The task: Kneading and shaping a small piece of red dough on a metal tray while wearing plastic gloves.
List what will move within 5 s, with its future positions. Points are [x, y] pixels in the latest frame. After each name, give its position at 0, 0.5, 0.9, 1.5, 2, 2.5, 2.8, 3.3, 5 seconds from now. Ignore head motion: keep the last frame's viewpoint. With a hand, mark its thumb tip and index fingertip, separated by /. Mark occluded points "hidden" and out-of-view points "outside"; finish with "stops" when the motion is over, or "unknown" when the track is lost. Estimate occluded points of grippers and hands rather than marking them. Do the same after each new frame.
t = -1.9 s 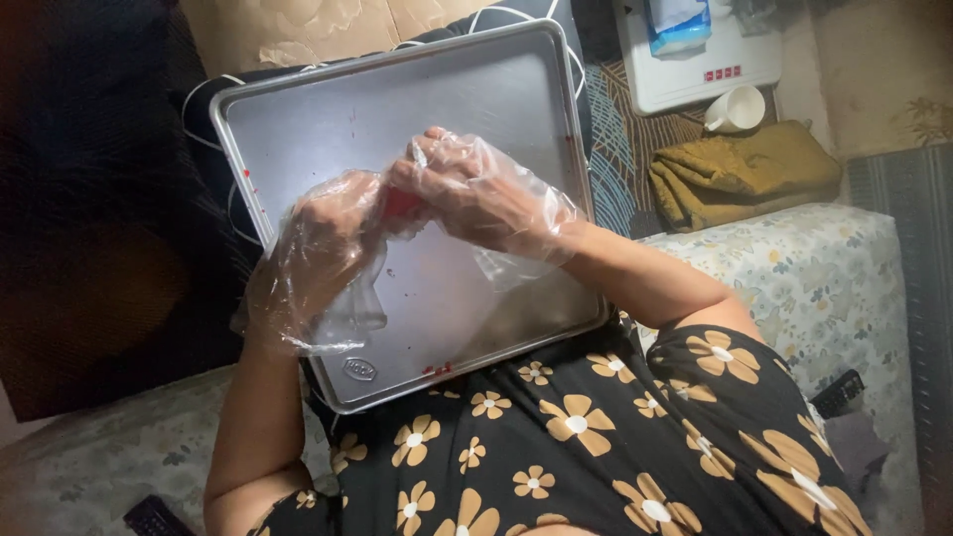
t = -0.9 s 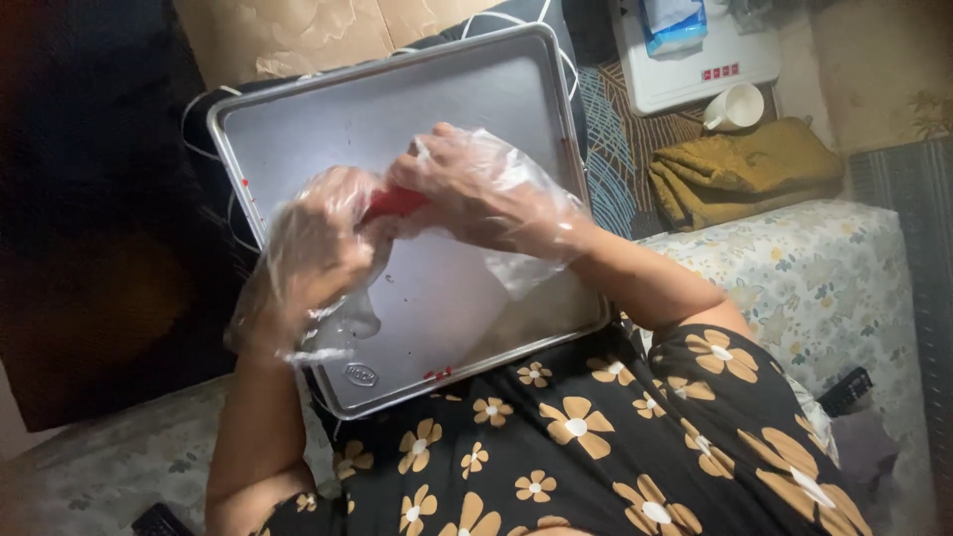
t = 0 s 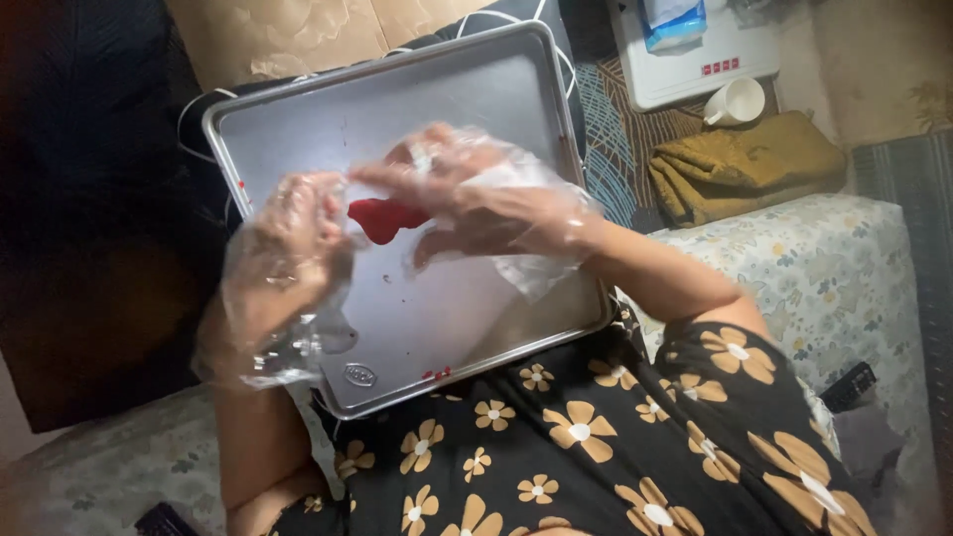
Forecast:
red dough: [387, 217] [407, 261] [405, 254] [402, 241] [399, 229] [398, 207] [397, 191] [406, 228] hidden
left hand: [332, 220]/[337, 184] [316, 225]/[315, 156] [315, 221]/[321, 157] [314, 217]/[328, 162] [309, 224]/[324, 163] [310, 224]/[326, 158] [318, 225]/[326, 162] [309, 218]/[327, 157] [319, 210]/[331, 156]
right hand: [405, 272]/[351, 181] [382, 281]/[394, 244] [415, 232]/[381, 215] [378, 238]/[391, 223] [392, 298]/[358, 245] [381, 256]/[398, 244] [380, 287]/[353, 209] [376, 282]/[387, 243] [396, 251]/[351, 221]

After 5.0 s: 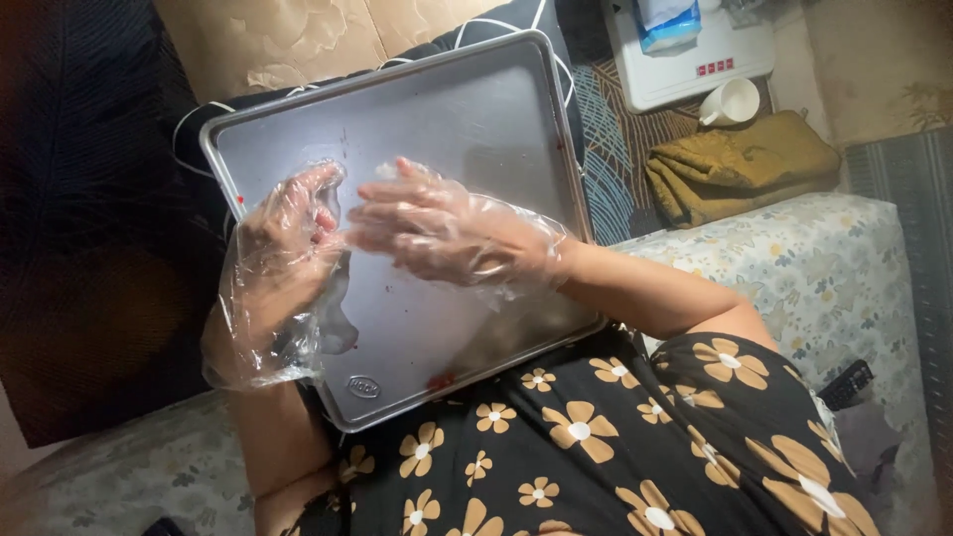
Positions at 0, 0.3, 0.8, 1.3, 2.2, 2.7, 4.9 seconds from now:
red dough: hidden hidden [396, 245] hidden hidden [425, 245] [421, 252]
right hand: [398, 261]/[353, 233] [394, 272]/[347, 231] [375, 256]/[379, 221] [398, 249]/[372, 240] [406, 252]/[395, 239] [386, 272]/[403, 235] [414, 262]/[383, 252]

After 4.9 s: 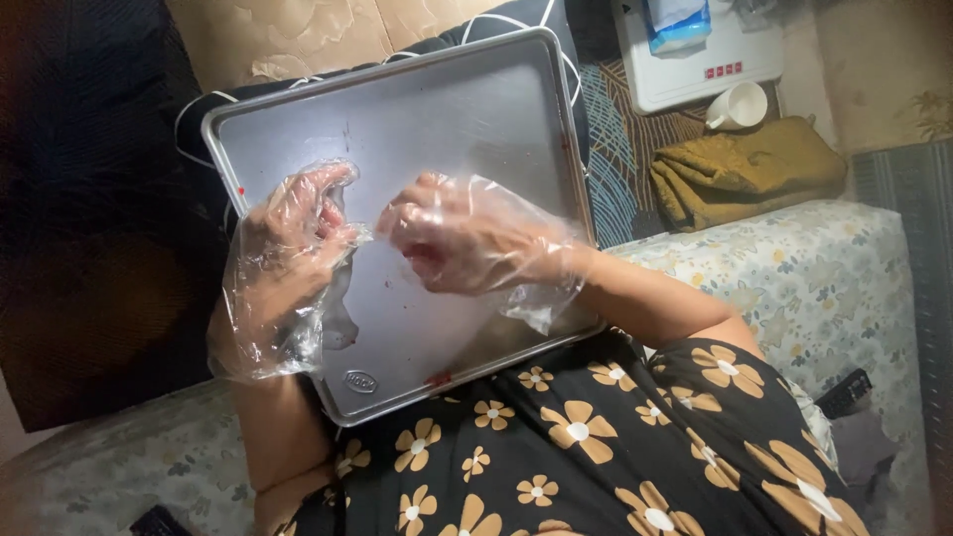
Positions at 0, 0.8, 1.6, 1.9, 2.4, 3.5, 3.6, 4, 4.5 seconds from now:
red dough: [424, 252] [402, 216] [414, 249] [401, 236] [408, 263] [406, 260] [406, 254] [395, 232] [392, 242]
left hand: [338, 229]/[348, 171] [338, 233]/[348, 177] [336, 232]/[348, 176] [339, 235]/[351, 178] [343, 233]/[352, 174] [367, 234]/[348, 197] [364, 235]/[348, 194] [362, 224]/[352, 187] [367, 226]/[351, 188]
right hand: [417, 262]/[386, 250] [398, 299]/[381, 239] [379, 277]/[402, 223] [394, 292]/[396, 240] [373, 275]/[393, 246] [374, 288]/[394, 255] [376, 313]/[381, 253] [361, 290]/[362, 227] [371, 246]/[396, 226]

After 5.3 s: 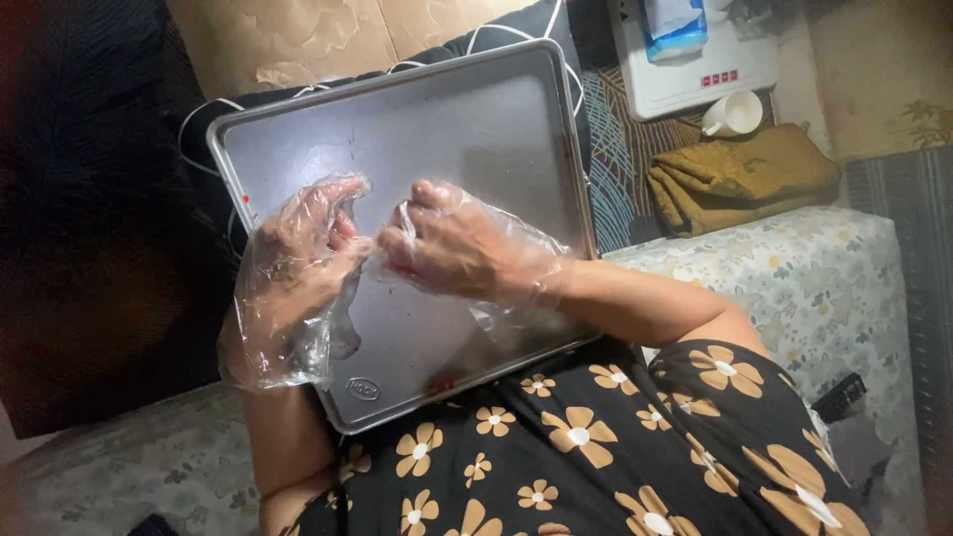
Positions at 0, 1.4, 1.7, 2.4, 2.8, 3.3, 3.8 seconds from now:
right hand: [387, 260]/[400, 246] [408, 249]/[392, 228] [407, 239]/[420, 221] [402, 284]/[373, 227] [384, 293]/[391, 254] [382, 308]/[375, 232] [364, 305]/[373, 279]

